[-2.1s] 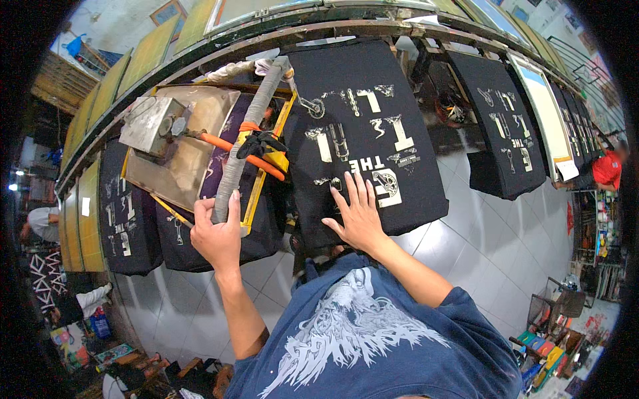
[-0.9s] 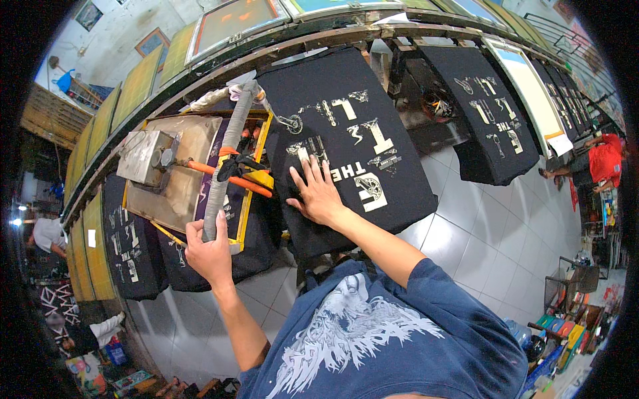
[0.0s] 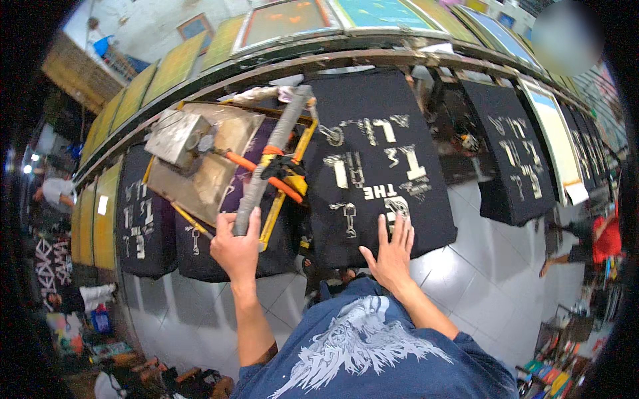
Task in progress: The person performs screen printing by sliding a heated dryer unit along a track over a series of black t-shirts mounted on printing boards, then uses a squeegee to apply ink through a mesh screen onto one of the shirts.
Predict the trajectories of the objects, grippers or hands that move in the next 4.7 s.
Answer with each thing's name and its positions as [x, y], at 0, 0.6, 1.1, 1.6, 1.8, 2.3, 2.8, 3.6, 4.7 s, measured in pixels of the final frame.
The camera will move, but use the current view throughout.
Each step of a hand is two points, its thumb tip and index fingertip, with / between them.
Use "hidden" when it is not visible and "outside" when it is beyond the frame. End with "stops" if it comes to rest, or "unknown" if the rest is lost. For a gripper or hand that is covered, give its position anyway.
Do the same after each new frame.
yellow-framed metal gas dryer unit: [220, 162] [213, 163] [212, 163] [208, 168] [210, 167] [208, 167] [206, 168] [213, 165] [223, 201]
left hand: [254, 210]/[238, 221] [260, 209]/[243, 218] [264, 208]/[246, 218] [263, 205]/[243, 215] [266, 207]/[247, 216] [265, 205]/[246, 215] [270, 204]/[252, 214] [269, 205]/[248, 212] [267, 273]/[241, 272]
right hand: [362, 248]/[385, 216] [367, 244]/[390, 213] [358, 224]/[383, 188] [262, 132]/[256, 88] [267, 121]/[276, 129] [231, 144]/[222, 134] [226, 134]/[225, 136] [262, 93]/[274, 91] [295, 159]/[324, 169]

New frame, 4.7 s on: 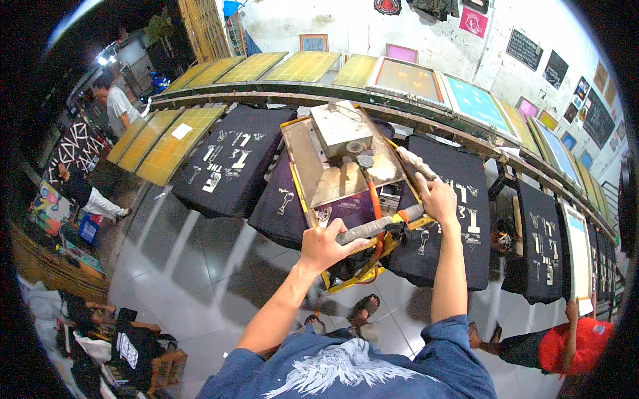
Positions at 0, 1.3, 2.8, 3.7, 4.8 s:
left hand: [367, 243]/[340, 235] [343, 245]/[319, 234] [336, 225]/[325, 235] [333, 224]/[323, 232] [330, 224]/[320, 232]
right hand: [416, 177]/[424, 195] [423, 204]/[425, 218] [425, 222]/[427, 235] [420, 221]/[424, 233] [419, 221]/[423, 233]

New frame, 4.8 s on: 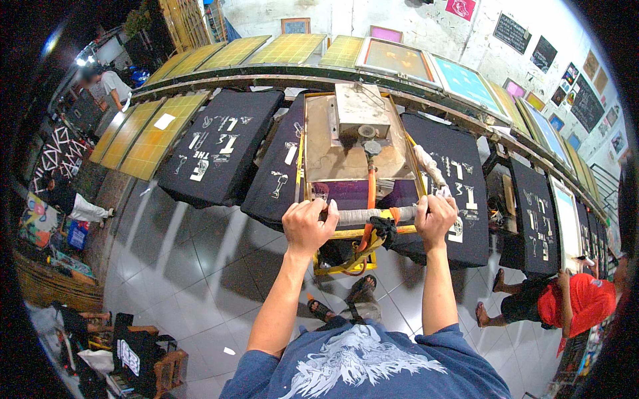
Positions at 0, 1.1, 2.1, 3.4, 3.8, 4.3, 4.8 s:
yellow-framed metal gas dryer unit: [363, 164] [363, 163] [362, 164] [345, 165] [299, 202] [284, 205] [280, 206]
left hand: [333, 204]/[323, 213] [333, 204]/[324, 213] [332, 204]/[323, 213] [302, 214]/[290, 225] [223, 222]/[214, 226] [210, 226]/[201, 231] [215, 226]/[205, 233]
right hand: [424, 197]/[427, 209] [424, 197]/[426, 208] [423, 198]/[426, 209] [399, 221]/[404, 237] [280, 293]/[293, 304] [259, 290]/[275, 305] [266, 292]/[291, 295]

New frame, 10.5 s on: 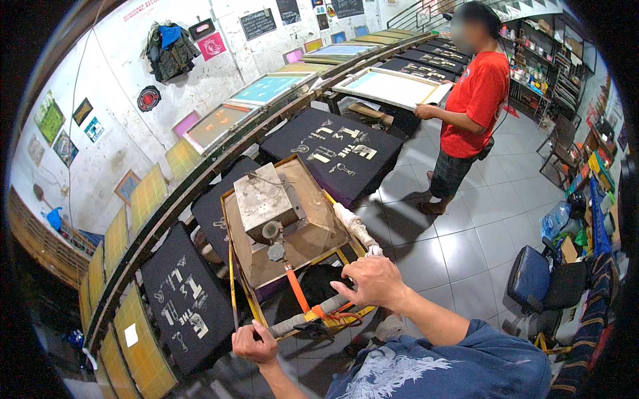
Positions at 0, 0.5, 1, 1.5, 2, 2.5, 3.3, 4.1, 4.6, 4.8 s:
yellow-framed metal gas dryer unit: [282, 244] [279, 248] [276, 248] [261, 263] [260, 257] [261, 260] [262, 256] [263, 256] [263, 258] [263, 261]
left hand: [253, 321]/[258, 333] [258, 318]/[260, 331] [278, 317]/[269, 337] [301, 337]/[294, 354] [284, 343]/[288, 361] [271, 354]/[281, 364] stops
right hand: [334, 285]/[353, 280] [340, 290]/[360, 283] [346, 287]/[368, 286] [342, 273]/[357, 265] [331, 277]/[350, 267] stops

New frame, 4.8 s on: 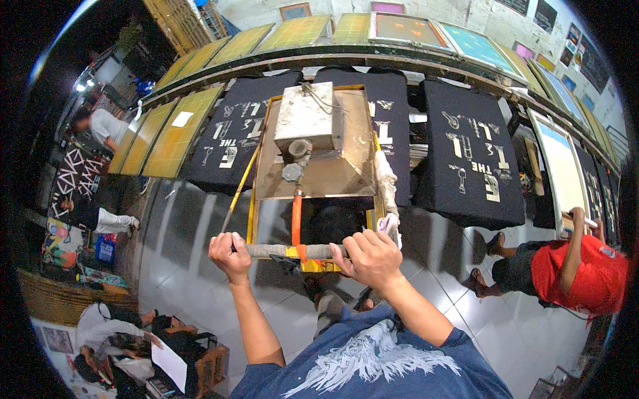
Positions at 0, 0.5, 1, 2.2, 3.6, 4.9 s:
yellow-framed metal gas dryer unit: [308, 170] [300, 168] [300, 167] [243, 120] stops
left hand: [236, 234]/[235, 245] [244, 233]/[241, 247] [254, 240]/[247, 254] [204, 173]/[204, 185] stops
right hand: [334, 245]/[353, 252] [338, 239]/[357, 252] [355, 247]/[366, 258] [275, 139]/[285, 145] [269, 143]/[283, 149] [270, 145]/[282, 150]

